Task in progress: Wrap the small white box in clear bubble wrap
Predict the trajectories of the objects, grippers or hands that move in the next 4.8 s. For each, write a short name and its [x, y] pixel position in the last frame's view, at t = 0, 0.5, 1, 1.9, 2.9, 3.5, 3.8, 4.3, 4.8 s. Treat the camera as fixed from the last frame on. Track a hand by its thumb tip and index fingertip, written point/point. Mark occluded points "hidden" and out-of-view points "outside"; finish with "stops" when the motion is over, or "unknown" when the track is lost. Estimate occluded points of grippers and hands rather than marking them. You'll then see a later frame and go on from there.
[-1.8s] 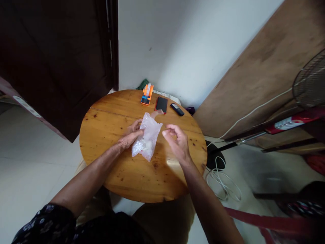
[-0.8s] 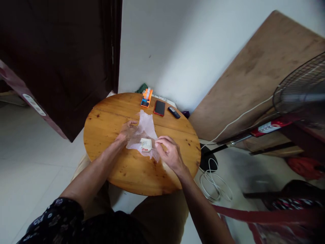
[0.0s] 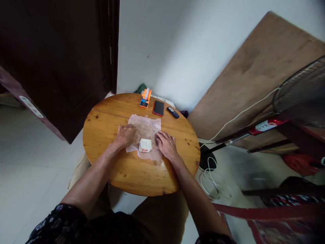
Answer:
small white box: [145, 145] [144, 145] [178, 140] stops
left hand: [135, 133]/[137, 134] [136, 138]/[141, 127] [136, 140]/[141, 130] [132, 139]/[136, 130] [151, 150]/[151, 137] [151, 152]/[153, 136] [151, 151]/[153, 137] [142, 132]/[142, 125] [141, 148]/[141, 137]
right hand: [157, 138]/[155, 133] [147, 149]/[144, 139] [178, 144]/[182, 135] [157, 135]/[155, 129] [156, 134]/[152, 129] [151, 128]/[148, 123] [151, 128]/[150, 123] stops

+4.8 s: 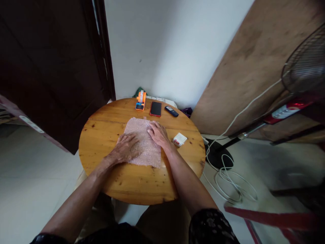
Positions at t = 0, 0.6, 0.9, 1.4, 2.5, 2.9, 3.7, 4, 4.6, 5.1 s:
clear bubble wrap sheet: [143, 141] [143, 142] [141, 142] [143, 142] [142, 140] [142, 140] [141, 135] stops
small white box: [179, 140] [178, 141] [145, 140] [144, 139] [143, 139] [142, 139] [143, 138] [145, 138] [143, 140] [143, 141]
left hand: [140, 152]/[140, 141] [140, 152]/[140, 141] [140, 152]/[138, 134] [139, 153]/[138, 133] [140, 152]/[139, 133] [139, 152]/[140, 133] [136, 144]/[137, 144] [141, 135]/[138, 136] stops
right hand: [149, 130]/[148, 124] [176, 141]/[177, 132] [148, 137]/[145, 132] [145, 143]/[143, 132] [145, 144]/[139, 132] [144, 144]/[140, 133] [146, 134]/[143, 131] [148, 136]/[149, 133] [149, 138]/[151, 140] [148, 136]/[147, 136]

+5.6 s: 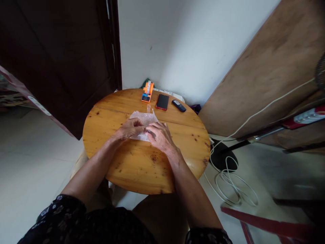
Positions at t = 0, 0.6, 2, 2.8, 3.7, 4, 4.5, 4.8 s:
clear bubble wrap sheet: [145, 125] [140, 125] [142, 124] [147, 122] [153, 127] [153, 127] [151, 124] [150, 124]
left hand: [144, 129]/[142, 128] [132, 128]/[127, 122] [137, 128]/[134, 130] [144, 134]/[148, 130] [146, 135]/[152, 130] [147, 135]/[152, 130] [147, 135]/[154, 132] [147, 135]/[151, 121]
right hand: [147, 133]/[144, 132] [142, 134]/[141, 131] [141, 135]/[142, 130] [151, 130]/[147, 125] [158, 133]/[160, 135] [158, 134]/[158, 132] [153, 126]/[157, 119] [152, 129]/[158, 117]

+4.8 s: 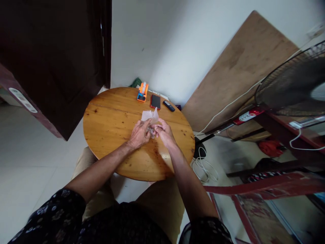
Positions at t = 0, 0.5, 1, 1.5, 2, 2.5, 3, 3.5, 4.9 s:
clear bubble wrap sheet: [151, 122] [148, 124] [148, 123] [148, 124] [148, 124] [148, 121] [150, 123] [149, 132] [149, 131]
left hand: [148, 132]/[151, 119] [147, 131]/[148, 118] [147, 130]/[150, 125] [147, 131]/[152, 128] [147, 131]/[152, 128] [146, 131]/[151, 128] [146, 131]/[149, 127] stops
right hand: [153, 127]/[156, 116] [151, 132]/[153, 112] [157, 125]/[157, 113] [151, 124]/[146, 117] [150, 121]/[153, 121] [148, 120]/[150, 119] [151, 122]/[151, 120] [150, 137]/[149, 131] [151, 134]/[149, 126]

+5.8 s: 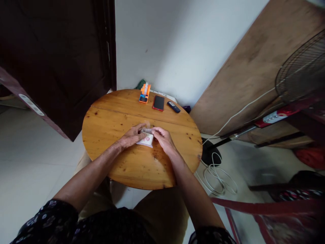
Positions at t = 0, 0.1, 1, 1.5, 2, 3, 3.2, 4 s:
left hand: [146, 135]/[148, 125] [147, 135]/[148, 125] [148, 135]/[150, 125] [148, 135]/[150, 126] [147, 133]/[149, 129] [146, 133]/[146, 131] stops
right hand: [151, 131]/[150, 130] [151, 130]/[150, 131] [149, 125]/[149, 128] [150, 129]/[149, 130] [150, 134]/[147, 135] [150, 135]/[146, 136] [150, 136]/[146, 136] [149, 139]/[145, 138]

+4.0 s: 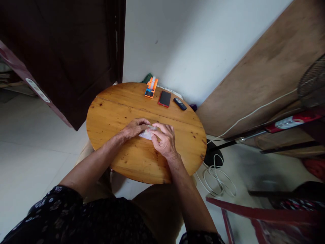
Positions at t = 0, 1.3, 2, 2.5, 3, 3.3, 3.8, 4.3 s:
clear bubble wrap sheet: [147, 133] [149, 133] [149, 133] [148, 133] [149, 133] [148, 133] [149, 134] [155, 129]
left hand: [150, 127]/[151, 127] [147, 126]/[148, 119] [146, 125]/[147, 121] [143, 122]/[144, 121] [145, 124]/[146, 123] [147, 126]/[147, 124] [150, 130]/[148, 123] [153, 138]/[153, 116]
right hand: [153, 134]/[148, 133] [164, 127]/[161, 130] [155, 132]/[151, 132] [164, 126]/[161, 129] [154, 134]/[154, 128] [153, 134]/[153, 130] [157, 128]/[155, 129] [163, 111]/[161, 113]

